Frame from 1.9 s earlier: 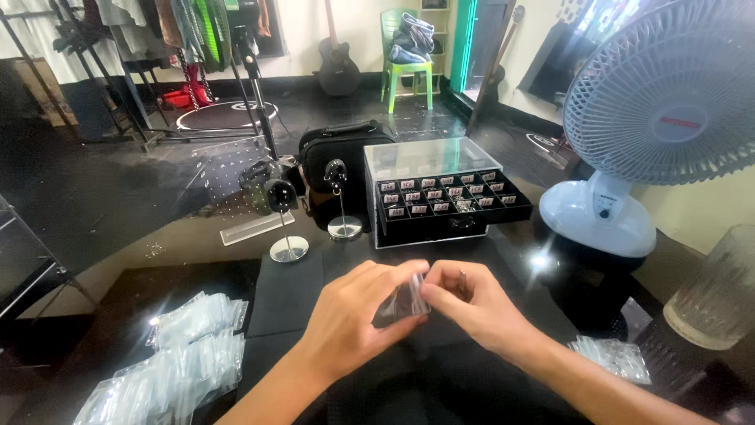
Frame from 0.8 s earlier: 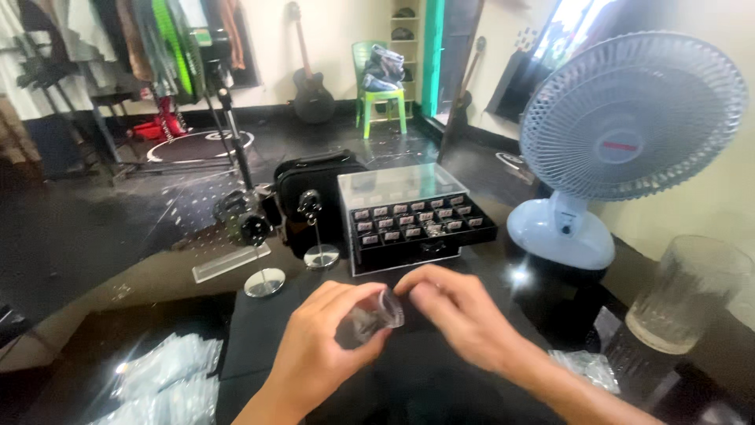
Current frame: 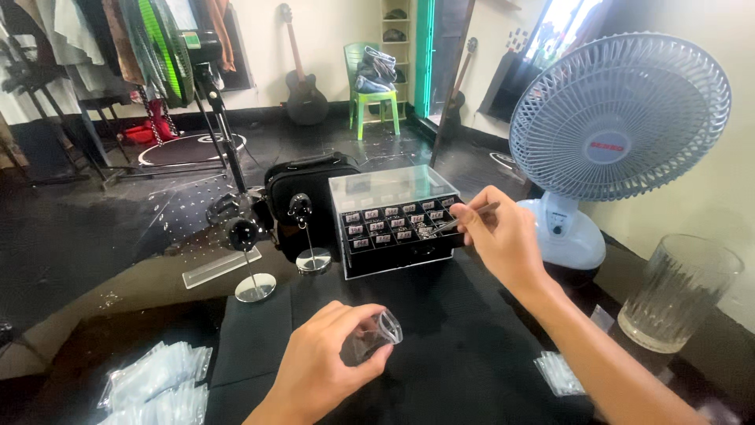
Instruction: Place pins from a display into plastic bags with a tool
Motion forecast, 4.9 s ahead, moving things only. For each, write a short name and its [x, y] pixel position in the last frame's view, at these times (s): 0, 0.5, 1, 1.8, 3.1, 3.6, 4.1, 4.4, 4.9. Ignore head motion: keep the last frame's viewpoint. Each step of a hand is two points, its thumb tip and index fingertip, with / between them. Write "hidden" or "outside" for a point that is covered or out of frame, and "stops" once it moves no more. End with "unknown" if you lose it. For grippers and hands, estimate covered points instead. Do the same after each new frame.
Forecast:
metal tweezers: [465, 218] [463, 215] [459, 216] [414, 284] [409, 312] [412, 308] stops
small clear zip bag: [373, 336] [368, 335] [368, 336] [360, 327] [385, 351] [380, 346] [377, 344] stops
left hand: [387, 350]/[385, 315] [384, 349]/[381, 315] [384, 350]/[383, 318] [382, 340]/[372, 313] [374, 330]/[371, 336] [366, 324]/[368, 332] [369, 320]/[371, 325] [363, 318]/[370, 318] [363, 332]/[361, 333]
right hand: [455, 205]/[468, 223] [453, 202]/[469, 225] [453, 200]/[469, 223] [411, 263]/[417, 280] [376, 325]/[381, 335] [381, 316]/[386, 328] [383, 311]/[388, 324] [382, 309]/[385, 319] [382, 315]/[387, 326]

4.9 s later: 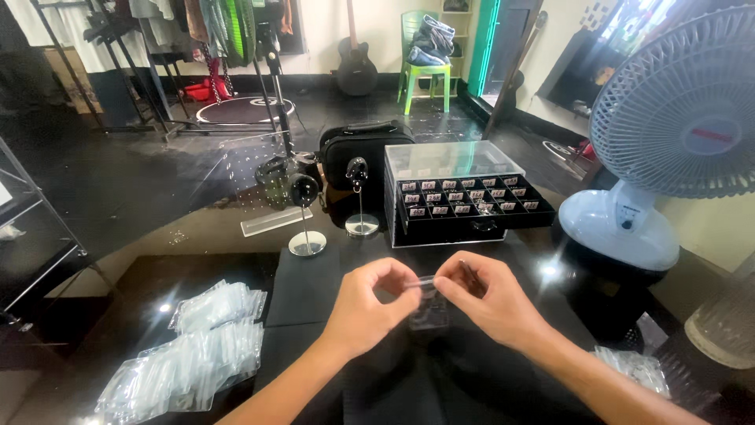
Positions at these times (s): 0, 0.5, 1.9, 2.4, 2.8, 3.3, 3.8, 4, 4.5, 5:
metal tweezers: [470, 274] [469, 275] hidden hidden hidden hidden hidden [461, 277] [455, 283] [451, 293]
small clear zip bag: [428, 303] [429, 293] hidden hidden hidden hidden [628, 361] stops
small clear zip bag: hidden hidden hidden [205, 303] [209, 300] [323, 268] [420, 297] [426, 293] [414, 314] [411, 326]
left hand: [417, 293]/[415, 294] [423, 280]/[414, 294] [496, 310]/[480, 313] [407, 314]/[408, 308] [411, 311]/[413, 307] [391, 274]/[388, 292] [416, 279]/[420, 278] [415, 286]/[420, 268] [417, 292]/[425, 292] [424, 304]/[414, 300]
right hand: [436, 280]/[440, 292] [439, 286]/[440, 295] [330, 336]/[324, 323] [218, 298]/[226, 282] [224, 292]/[226, 286] [344, 251]/[337, 250] [434, 281]/[433, 291] [433, 287]/[433, 300] [427, 290]/[432, 315] [423, 308]/[420, 315]

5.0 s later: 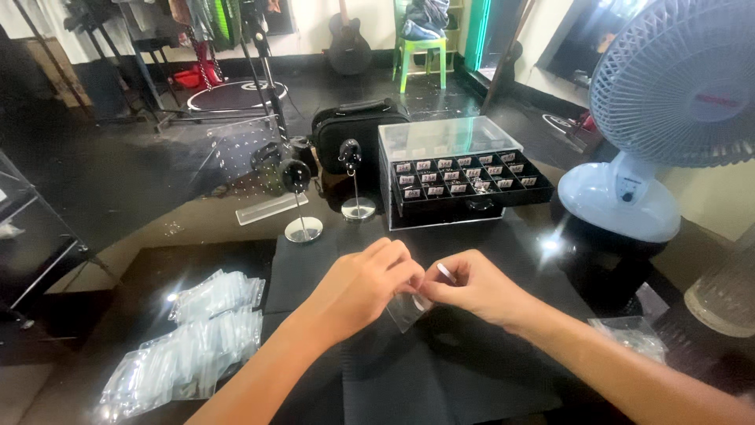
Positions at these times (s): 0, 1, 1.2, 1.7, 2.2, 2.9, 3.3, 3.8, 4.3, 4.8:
metal tweezers: [447, 273] [439, 273] [439, 273] [508, 251] [545, 165] [528, 170] [522, 171] [529, 171] [493, 215] [494, 230]
small clear zip bag: [407, 308] [404, 289] [406, 288] [402, 276] [409, 283] [409, 287] [409, 287] [409, 287] [400, 272] [405, 273]
left hand: [419, 285]/[409, 282] [428, 316]/[421, 276] [424, 309]/[424, 282] [422, 293]/[415, 263] [429, 300]/[424, 271] [429, 303]/[422, 276] [428, 303]/[423, 277] [427, 302]/[423, 277] [426, 285]/[411, 261] [436, 294]/[416, 263]
right hand: [419, 289]/[416, 296] [428, 292]/[440, 297] [417, 286]/[435, 295] [545, 173]/[508, 244] [542, 156]/[542, 172] [520, 165]/[519, 180] [511, 170]/[512, 184] [520, 165]/[519, 181] [490, 206]/[490, 216] [474, 223]/[474, 251]

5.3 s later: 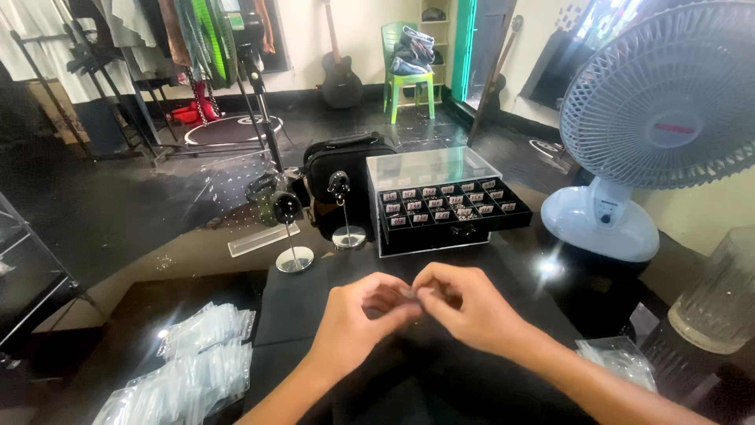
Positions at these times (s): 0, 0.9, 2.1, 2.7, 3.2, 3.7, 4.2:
metal tweezers: [464, 268] [446, 286] hidden [537, 256] [494, 313] [490, 319] [484, 325]
small clear zip bag: [407, 309] [414, 315] [530, 298] [545, 295] hidden hidden hidden
left hand: [422, 315]/[414, 299] [405, 299]/[395, 313] [406, 299]/[414, 302] [401, 315]/[402, 324] [310, 319]/[309, 330] [160, 367]/[160, 338] [162, 369]/[161, 368]
right hand: [421, 294]/[418, 303] [418, 293]/[423, 304] [513, 283]/[518, 292] [524, 276]/[533, 271] [478, 330]/[512, 332] [472, 334]/[505, 342] [470, 341]/[496, 350]

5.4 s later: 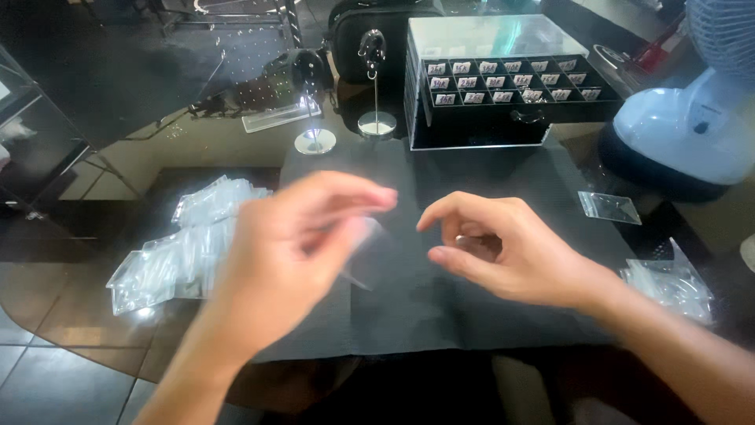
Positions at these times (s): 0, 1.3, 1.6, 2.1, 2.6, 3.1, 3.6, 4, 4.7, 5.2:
metal tweezers: [472, 243] [485, 205] [487, 202] [490, 194] [479, 208] [487, 207] [494, 218] [500, 209] [552, 181] [605, 152]
small clear zip bag: [366, 251] [433, 240] [430, 227] [440, 209] [433, 240] [438, 217] [433, 238] [433, 209] [442, 219] [423, 201]
left hand: [363, 222]/[386, 201] [443, 199]/[446, 192] [443, 194]/[455, 189] [443, 205]/[451, 192] [447, 215]/[443, 217] [459, 221]/[447, 210] [456, 245]/[438, 232] [451, 232]/[453, 185] [465, 232]/[464, 199] [445, 212]/[436, 182]
right hand: [432, 255]/[425, 238] [445, 213]/[438, 189] [448, 206]/[451, 202] [458, 199]/[448, 212] [449, 216]/[441, 231] [459, 207]/[447, 213] [459, 221]/[453, 234] [466, 210]/[470, 227] [455, 212]/[490, 223] [701, 63]/[601, 138]

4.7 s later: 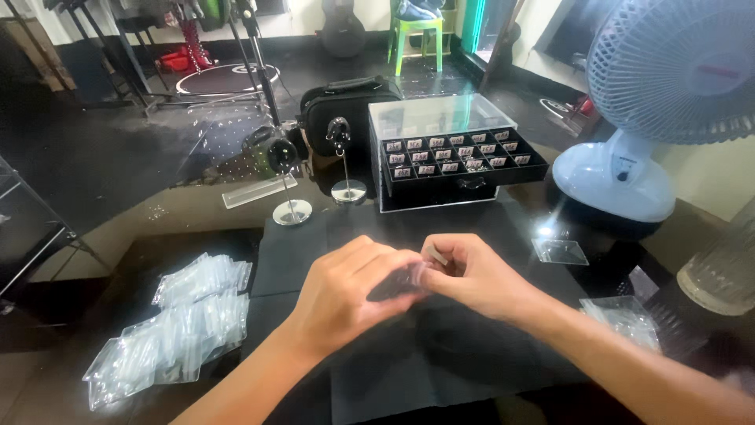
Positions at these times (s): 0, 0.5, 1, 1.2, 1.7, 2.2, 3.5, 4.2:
metal tweezers: [488, 240] [521, 216] [532, 120] [517, 132] [511, 138] [522, 142] [435, 234] [440, 239]
small clear zip bag: [401, 280] [383, 265] [380, 263] [380, 263] [380, 266] [380, 264] [403, 269] [414, 284]
left hand: [421, 290]/[415, 262] [403, 273]/[393, 248] [398, 272]/[390, 248] [397, 271]/[389, 248] [399, 274]/[391, 252] [399, 274]/[389, 249] [394, 249]/[396, 260] [401, 266]/[400, 280]
right hand: [413, 271]/[444, 279] [570, 149]/[517, 204] [525, 114]/[527, 126] [501, 129]/[505, 145] [500, 133]/[508, 147] [513, 131]/[521, 150] [415, 250]/[420, 260] [405, 261]/[412, 270]

